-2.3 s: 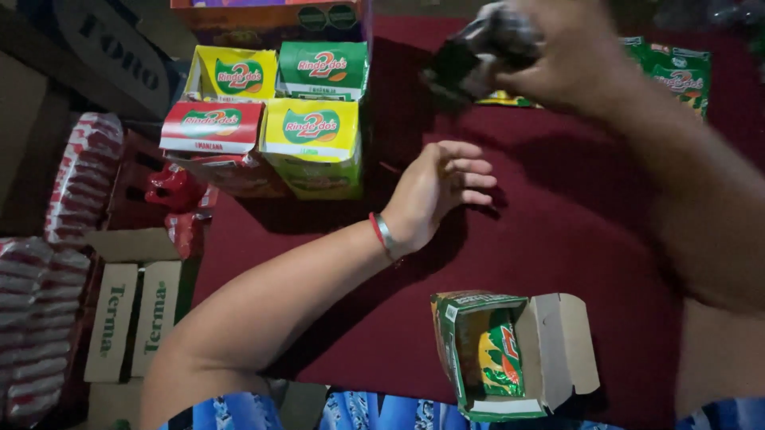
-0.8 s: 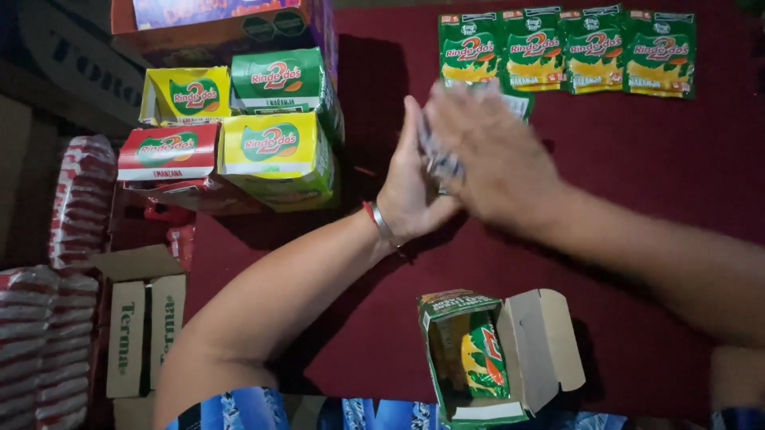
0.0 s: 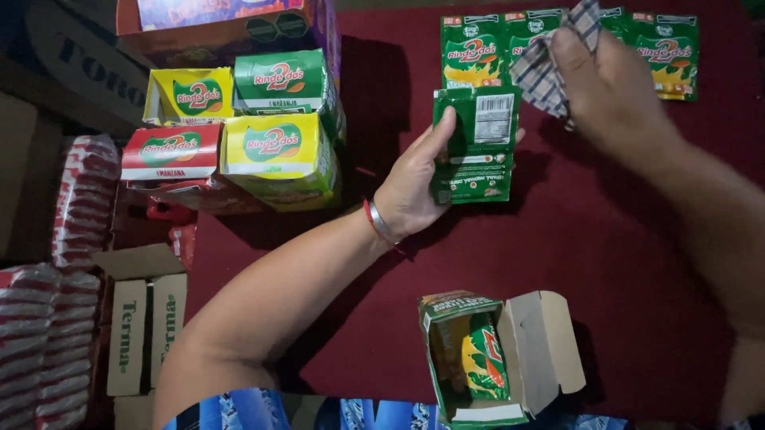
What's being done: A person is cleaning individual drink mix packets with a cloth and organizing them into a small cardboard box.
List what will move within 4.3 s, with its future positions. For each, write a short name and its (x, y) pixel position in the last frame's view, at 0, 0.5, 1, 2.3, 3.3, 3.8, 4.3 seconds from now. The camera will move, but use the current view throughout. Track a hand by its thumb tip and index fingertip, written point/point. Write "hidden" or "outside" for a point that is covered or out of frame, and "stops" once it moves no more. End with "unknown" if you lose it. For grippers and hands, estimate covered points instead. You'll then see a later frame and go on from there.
checkered cloth: (552, 66) (569, 93) (489, 134) (542, 87) (505, 91) (600, 75) (517, 138)
green drink mix packet: (476, 145) (502, 80) (471, 134) (471, 130) (481, 146) (478, 133) (470, 146)
left hand: (452, 110)/(495, 103) (416, 95)/(484, 108) (420, 99)/(486, 100) (441, 107)/(494, 99) (462, 118)/(498, 114) (446, 112)/(482, 107) (443, 112)/(456, 119)
right hand: (561, 38)/(552, 72) (523, 95)/(554, 97) (472, 149)/(477, 88) (545, 52)/(549, 72) (500, 97)/(502, 68) (609, 43)/(578, 40) (496, 176)/(505, 132)

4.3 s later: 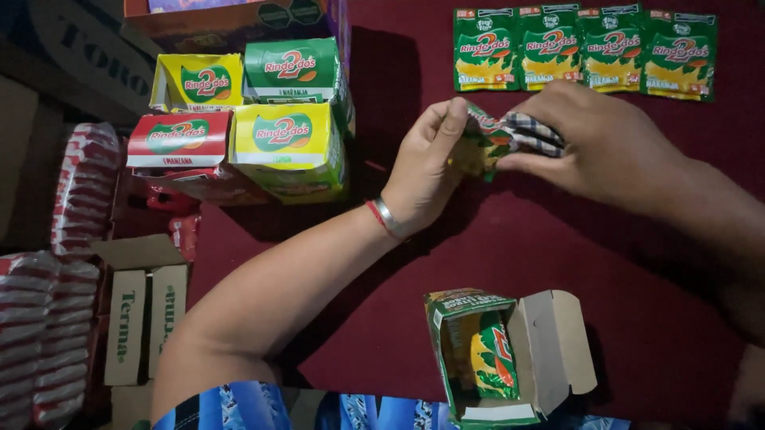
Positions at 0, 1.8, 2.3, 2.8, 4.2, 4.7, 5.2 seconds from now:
checkered cloth: (532, 134) (718, 403) (531, 429) (545, 427) (582, 375) (494, 86) (546, 62)
green drink mix packet: (483, 141) (568, 316) (489, 359) (496, 358) (476, 348) stops
left hand: (458, 106)/(469, 113) (509, 157)/(521, 153) (509, 160)/(523, 159) (511, 163)/(523, 161) (508, 155)/(522, 153) (450, 119)/(456, 100) (413, 104)/(431, 94)
right hand: (508, 173)/(519, 128) (684, 378)/(653, 326) (563, 418)/(506, 380) outside/(514, 375) (570, 415)/(500, 317) (502, 104)/(492, 73) (520, 76)/(532, 59)

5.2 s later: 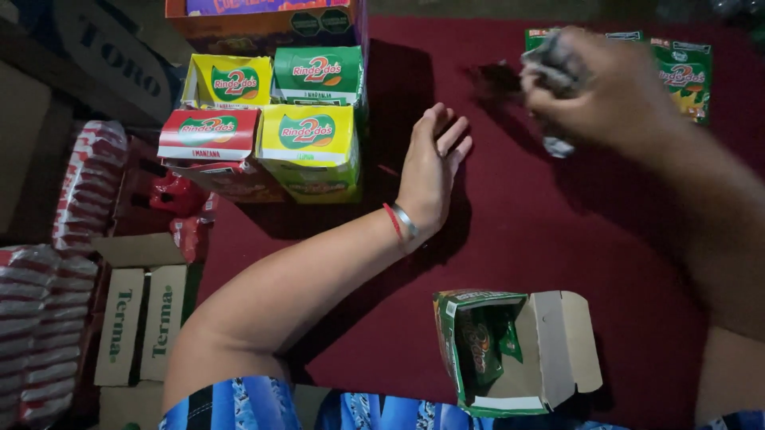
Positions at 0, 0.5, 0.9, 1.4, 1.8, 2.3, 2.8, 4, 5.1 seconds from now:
checkered cloth: (555, 81) (566, 91) (456, 152) (464, 119) (461, 147) (455, 122) (458, 154) (554, 66) (461, 151)
green drink mix packet: (500, 80) (506, 154) (489, 129) (471, 157) (470, 140) (467, 156) (467, 135) (494, 108) (465, 151)
left hand: (427, 114)/(443, 107) (478, 116)/(529, 121) (429, 99)/(497, 122) (429, 99)/(493, 106) (427, 99)/(494, 106) (432, 98)/(498, 109) (423, 97)/(480, 102) (447, 104)/(491, 106) (433, 98)/(495, 108)
right hand: (530, 93)/(541, 78) (539, 110)/(537, 101) (449, 163)/(450, 110) (451, 126)/(453, 80) (449, 158)/(454, 98) (446, 136)/(448, 83) (448, 164)/(454, 107) (518, 74)/(545, 73) (447, 154)/(450, 92)

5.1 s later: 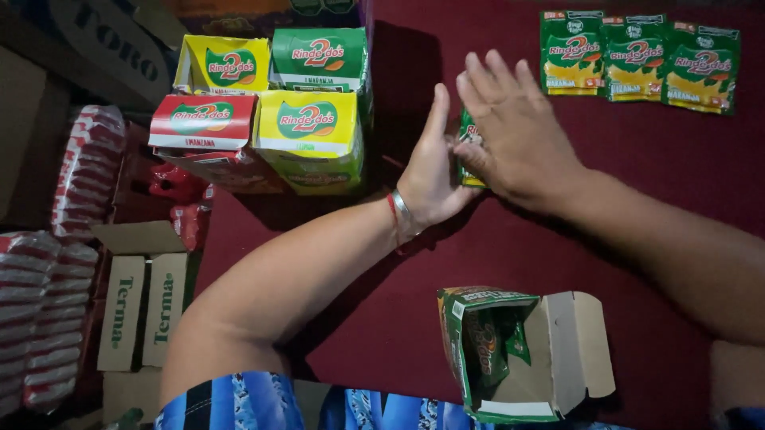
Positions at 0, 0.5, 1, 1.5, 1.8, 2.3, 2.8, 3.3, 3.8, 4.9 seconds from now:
checkered cloth: (471, 141) (451, 191) (455, 183) (459, 174) (462, 169) (461, 170) (460, 170) (459, 170) (489, 120) (448, 204)
green drink mix packet: (475, 141) (489, 123) (471, 137) (475, 131) (481, 124) (495, 130) (478, 133) (500, 123) (486, 147) (485, 129)
left hand: (442, 84)/(508, 95) (429, 80)/(520, 114) (433, 82)/(510, 105) (435, 81)/(513, 106) (432, 81)/(515, 95) (443, 80)/(518, 105) (436, 80)/(513, 98) (436, 82)/(510, 101) (447, 83)/(529, 106) (428, 79)/(515, 105)
right hand: (455, 144)/(461, 77) (434, 199)/(434, 127) (449, 134)/(455, 72) (458, 134)/(470, 69) (449, 171)/(451, 107) (451, 142)/(449, 82) (469, 134)/(476, 72) (444, 172)/(443, 105) (471, 118)/(475, 59) (448, 199)/(437, 159)

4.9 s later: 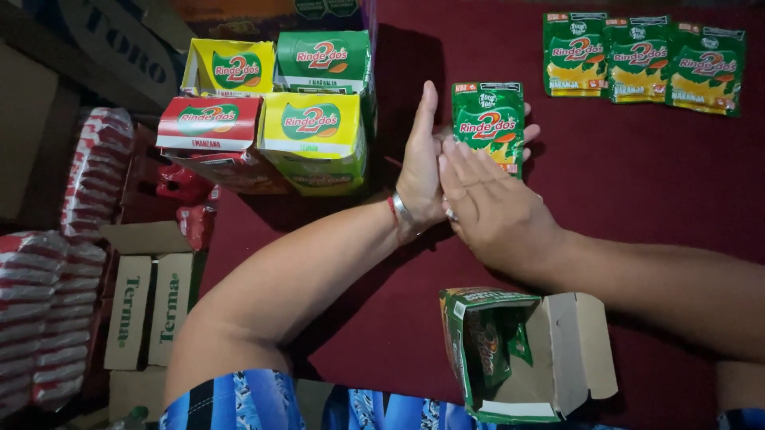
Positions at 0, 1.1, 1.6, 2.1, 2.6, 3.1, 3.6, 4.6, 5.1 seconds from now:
checkered cloth: (451, 205) (546, 150) (552, 149) (614, 138) (716, 377) (631, 405) (637, 408) (646, 412) (592, 90)
green drink mix packet: (488, 131) (499, 140) (503, 147) (516, 139) (553, 346) (518, 373) (542, 375) (491, 339) (491, 339)
small open green cardboard box: (503, 354) (503, 354) (503, 354) (503, 354) (503, 354) (504, 353) (520, 352) (505, 345) (506, 344)
left hand: (430, 82)/(518, 107) (472, 93)/(522, 112) (498, 107)/(512, 122) (456, 89)/(517, 101) (501, 109)/(541, 118) (510, 127)/(541, 130) (513, 131)/(542, 133) (508, 123)/(539, 125) (493, 112)/(524, 110)
right hand: (450, 201)/(440, 161) (517, 180)/(529, 106) (518, 169)/(517, 131) (558, 141)/(558, 122) (660, 393)/(554, 344) (597, 400)/(529, 360) (602, 403)/(538, 354) (597, 424)/(521, 331) (561, 100)/(574, 69)

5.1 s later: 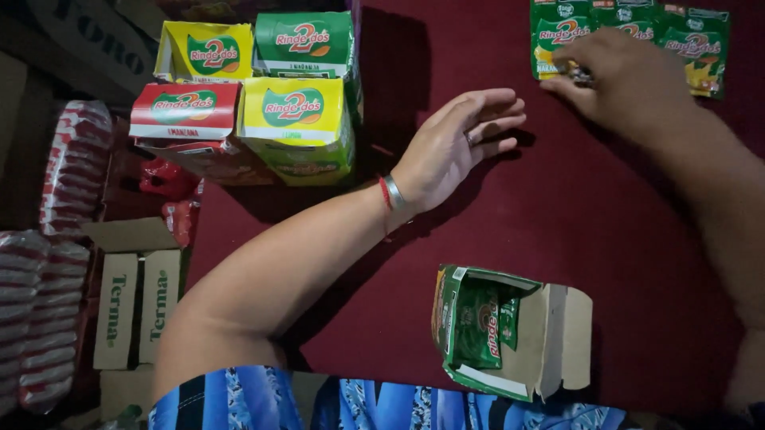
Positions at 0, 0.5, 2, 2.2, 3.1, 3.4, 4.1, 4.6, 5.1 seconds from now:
checkered cloth: (578, 74) (558, 88) (610, 74) (570, 58) (591, 32) (560, 51) (566, 71) (568, 52) (565, 85)
green drink mix packet: (561, 37) (559, 40) (511, 114) (500, 118) (533, 64) (522, 49) (516, 68) (515, 65) (514, 62)
left hand: (479, 97)/(511, 95) (479, 98)/(508, 93) (484, 95)/(493, 98) (488, 102)/(495, 99) (510, 13)/(545, 35) (462, 3)/(558, 40) (469, 11)/(544, 42) (478, 12)/(562, 38) (457, 7)/(540, 30)
right hand: (548, 85)/(561, 53) (529, 82)/(543, 76) (609, 50)/(600, 10) (553, 81)/(585, 29) (583, 35)/(595, 39) (498, 115)/(487, 78) (489, 111)/(527, 49) (492, 100)/(503, 36) (486, 121)/(515, 57)

